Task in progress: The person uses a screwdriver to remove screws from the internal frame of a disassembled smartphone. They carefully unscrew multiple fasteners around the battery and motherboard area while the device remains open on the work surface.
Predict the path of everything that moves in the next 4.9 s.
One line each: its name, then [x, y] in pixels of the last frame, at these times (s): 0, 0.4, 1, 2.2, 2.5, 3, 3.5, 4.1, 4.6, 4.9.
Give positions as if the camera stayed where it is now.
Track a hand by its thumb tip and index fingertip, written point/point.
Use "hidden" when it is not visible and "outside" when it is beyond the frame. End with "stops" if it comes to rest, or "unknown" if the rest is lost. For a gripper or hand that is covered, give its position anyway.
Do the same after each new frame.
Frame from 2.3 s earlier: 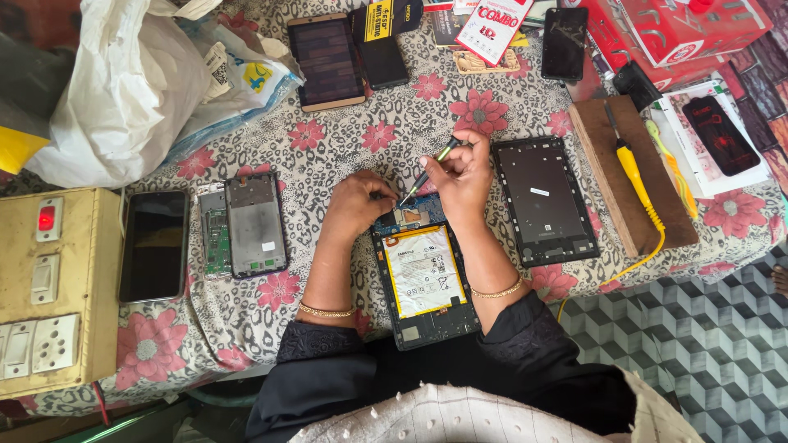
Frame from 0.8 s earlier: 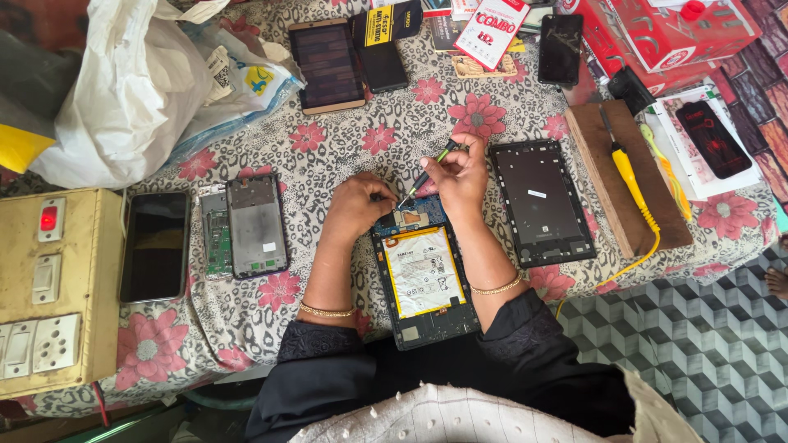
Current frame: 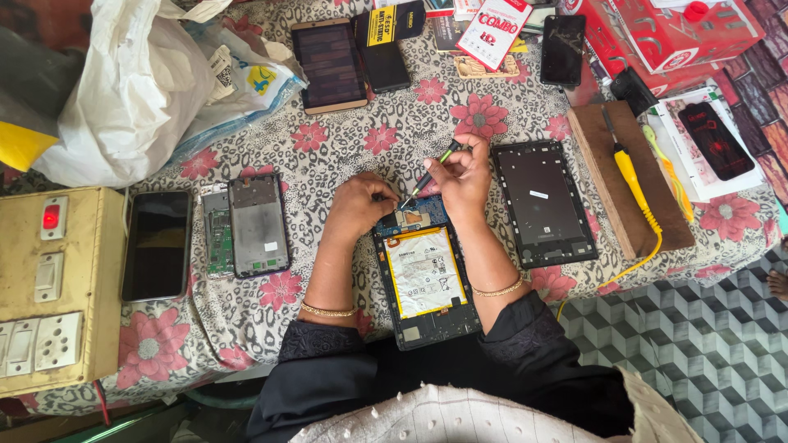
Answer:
green and black precision screwdriver: [430, 174] [428, 176] [407, 183] [409, 184] [402, 184] [405, 181] [406, 179] [416, 182] [414, 180] [406, 185]
right hand: [426, 161]/[455, 139] [423, 163]/[453, 140] [403, 190]/[415, 156] [390, 190]/[416, 152] [399, 194]/[408, 160] [402, 190]/[412, 151] [403, 190]/[413, 151] [404, 186]/[425, 151] [402, 187]/[420, 150] [403, 191]/[413, 159]

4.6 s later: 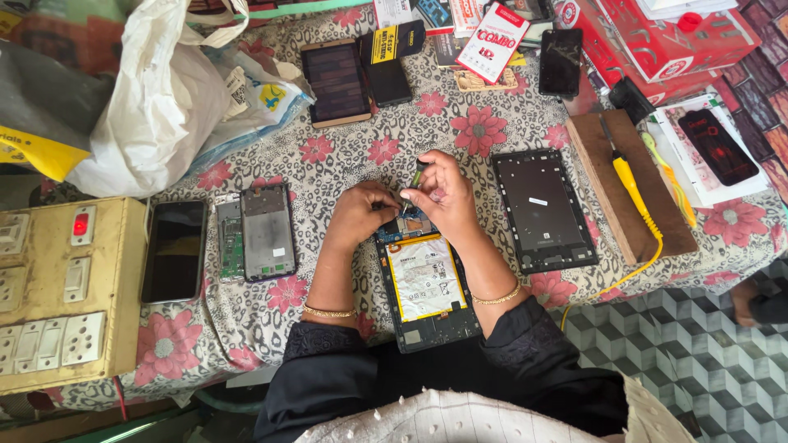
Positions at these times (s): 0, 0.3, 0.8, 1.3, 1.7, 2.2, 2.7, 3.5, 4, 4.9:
right hand: [403, 192]/[419, 155] [403, 195]/[411, 164] [401, 196]/[409, 164] [397, 202]/[404, 174] [400, 202]/[417, 174] [399, 203]/[406, 175] [402, 196]/[413, 166] [398, 199]/[415, 163] [403, 199]/[414, 167] [406, 191]/[420, 163]

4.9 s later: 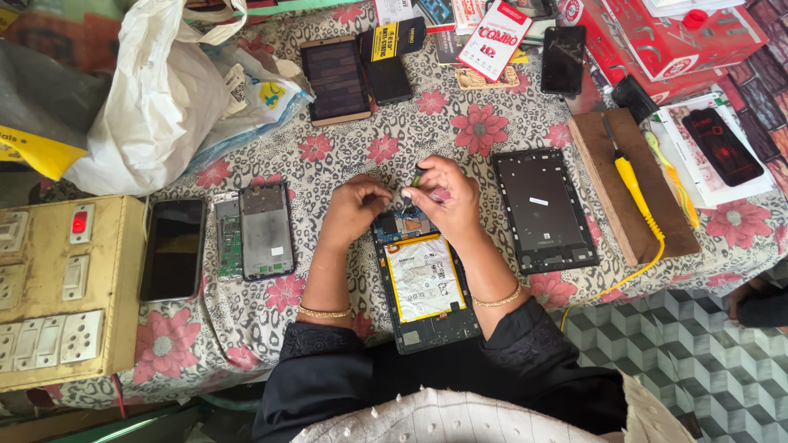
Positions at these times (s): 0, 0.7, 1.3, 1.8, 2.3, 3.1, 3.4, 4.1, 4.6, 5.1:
green and black precision screwdriver: [414, 185] [412, 183] [405, 188] [435, 170] [607, 167] [546, 174] [545, 174] [548, 173] [461, 193] [462, 195]
right hand: [405, 190]/[418, 162] [406, 188]/[422, 157] [402, 195]/[414, 164] [430, 169]/[466, 142] [605, 165]/[663, 150] [541, 175]/[574, 145] [542, 175]/[574, 145] [545, 172]/[584, 143] [460, 189]/[489, 159] [463, 190]/[488, 163]

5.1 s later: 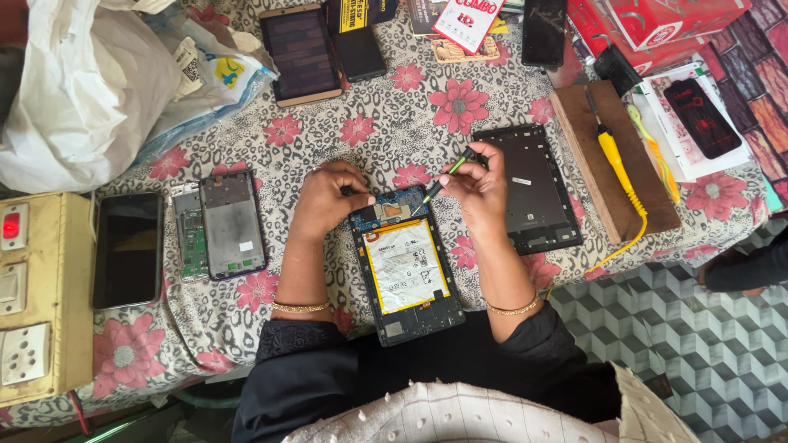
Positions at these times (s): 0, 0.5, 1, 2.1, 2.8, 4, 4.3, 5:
left hand: [370, 200]/[365, 192] [371, 200]/[365, 192] [369, 200]/[365, 192] [384, 210]/[389, 197] stops

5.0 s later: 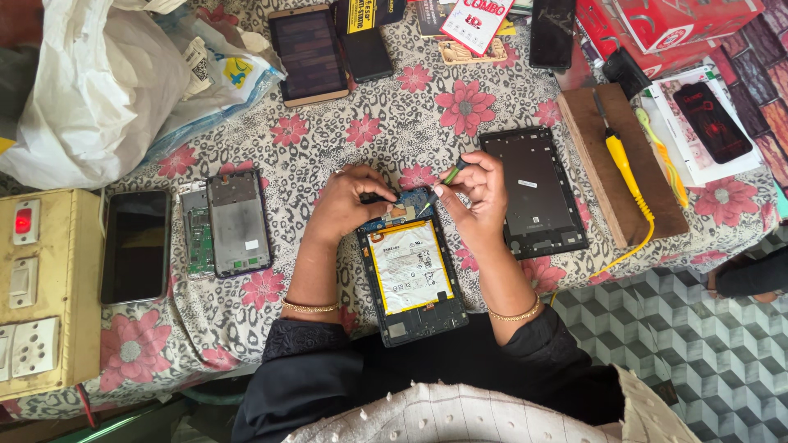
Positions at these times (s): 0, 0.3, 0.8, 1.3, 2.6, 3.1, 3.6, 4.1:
green and black precision screwdriver: [445, 185] [444, 185] [429, 193] [426, 194] [432, 194] [429, 190] [420, 191] [427, 192]
left hand: [388, 211]/[393, 196] [387, 212]/[394, 196] [387, 212]/[393, 196] [386, 212]/[393, 197] [384, 211]/[392, 196] [359, 178]/[364, 169] stops
right hand: [438, 187]/[465, 157] [437, 188]/[462, 158] [423, 207]/[441, 175] [417, 204]/[435, 175] [417, 200]/[446, 173] [417, 199]/[441, 168] [420, 201]/[431, 174] [421, 200]/[441, 176]

